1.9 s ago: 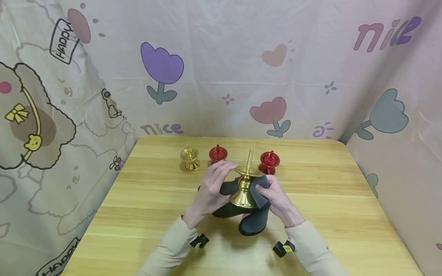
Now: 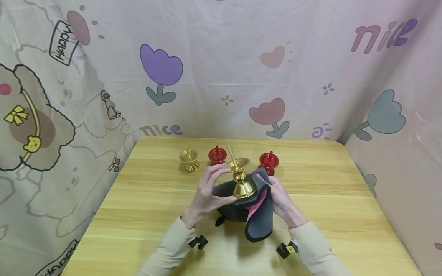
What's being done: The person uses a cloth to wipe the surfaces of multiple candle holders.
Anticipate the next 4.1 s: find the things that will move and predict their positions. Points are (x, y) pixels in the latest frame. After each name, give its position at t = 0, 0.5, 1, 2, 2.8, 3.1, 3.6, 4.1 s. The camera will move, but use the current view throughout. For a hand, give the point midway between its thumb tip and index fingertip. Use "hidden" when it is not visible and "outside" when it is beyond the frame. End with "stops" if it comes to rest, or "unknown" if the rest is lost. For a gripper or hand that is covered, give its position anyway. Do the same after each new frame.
gold candle holder: (240, 177) (244, 181) (244, 182) (240, 173) (239, 165) (241, 164) (242, 161) (244, 159)
gray and pink cloth: (253, 206) hidden hidden (285, 196) (294, 197) stops
left hand: (229, 185) (230, 184) (231, 185) (231, 178) (232, 168) (234, 168) (236, 163) (231, 167)

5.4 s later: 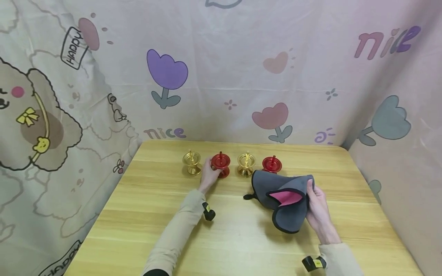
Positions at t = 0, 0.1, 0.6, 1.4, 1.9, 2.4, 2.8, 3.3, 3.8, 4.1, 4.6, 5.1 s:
red candle holder: (221, 164) (222, 165) (227, 176) (241, 186) (243, 186) (246, 187) (244, 189) (242, 193) (242, 192) (242, 191) (240, 190) (240, 195)
gray and pink cloth: (285, 198) (284, 197) (281, 194) (271, 185) (268, 190) (265, 193) (263, 195) (261, 199) (260, 198) (264, 200) (259, 196) (258, 202)
left hand: (215, 164) (216, 164) (225, 173) (236, 179) (239, 180) (243, 182) (242, 183) (244, 188) (245, 187) (242, 187) (241, 186) (244, 190)
right hand: (301, 180) (300, 179) (297, 176) (282, 168) (273, 171) (262, 166) (255, 177) (249, 186) (251, 183) (255, 188) (252, 192) (247, 193)

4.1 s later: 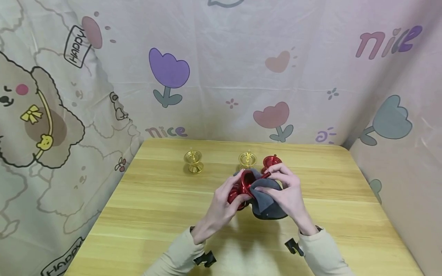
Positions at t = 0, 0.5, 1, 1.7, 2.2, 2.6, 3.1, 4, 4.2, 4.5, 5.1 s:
right hand: (256, 186) (253, 190) (248, 191) (254, 185) (258, 182) (261, 179) (255, 180) (249, 192) (253, 192) (261, 191) (251, 191)

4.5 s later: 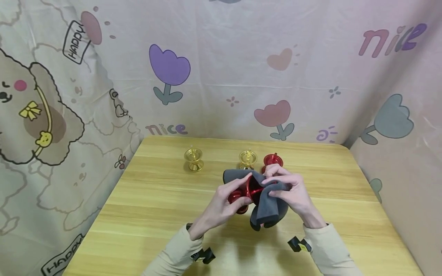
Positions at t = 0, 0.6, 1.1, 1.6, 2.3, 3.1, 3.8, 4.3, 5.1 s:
red candle holder: (245, 195) (239, 191) (236, 184) (240, 187) (246, 180) (251, 183) (247, 191) (245, 192) (245, 195)
gray and pink cloth: (267, 200) (258, 196) (249, 198) (255, 195) (259, 188) (262, 187) (260, 195) (260, 197) (260, 199)
left hand: (249, 189) (243, 185) (237, 179) (240, 181) (240, 189) (246, 192) (240, 194) (238, 195) (238, 198)
right hand: (262, 190) (252, 190) (248, 193) (254, 193) (261, 184) (264, 185) (260, 191) (257, 195) (257, 196)

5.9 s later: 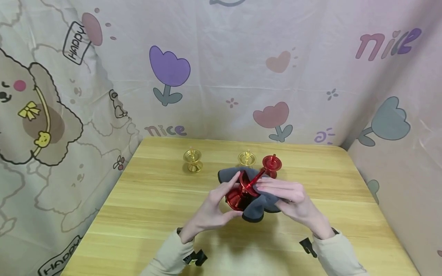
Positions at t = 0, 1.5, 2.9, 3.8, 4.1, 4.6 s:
red candle holder: (242, 191) (242, 182) (242, 180) (245, 182) (244, 181) (241, 178)
gray and pink cloth: (259, 199) (258, 190) (258, 182) (260, 181) (259, 182) (256, 179)
left hand: (238, 195) (237, 189) (237, 183) stops
right hand: (264, 194) (263, 183) (260, 172) (261, 171) (260, 173) (257, 170)

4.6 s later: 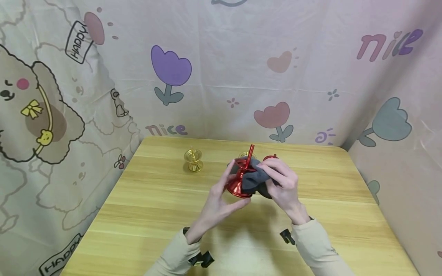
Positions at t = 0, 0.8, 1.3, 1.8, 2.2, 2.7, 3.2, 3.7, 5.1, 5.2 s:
gray and pink cloth: (256, 179) (257, 179) (260, 183) (257, 182) (261, 186) (262, 183) (260, 182) (264, 184) (253, 185) (246, 183)
right hand: (257, 170) (259, 170) (259, 172) (258, 172) (261, 174) (262, 172) (261, 173) (262, 169) (247, 175) (246, 176)

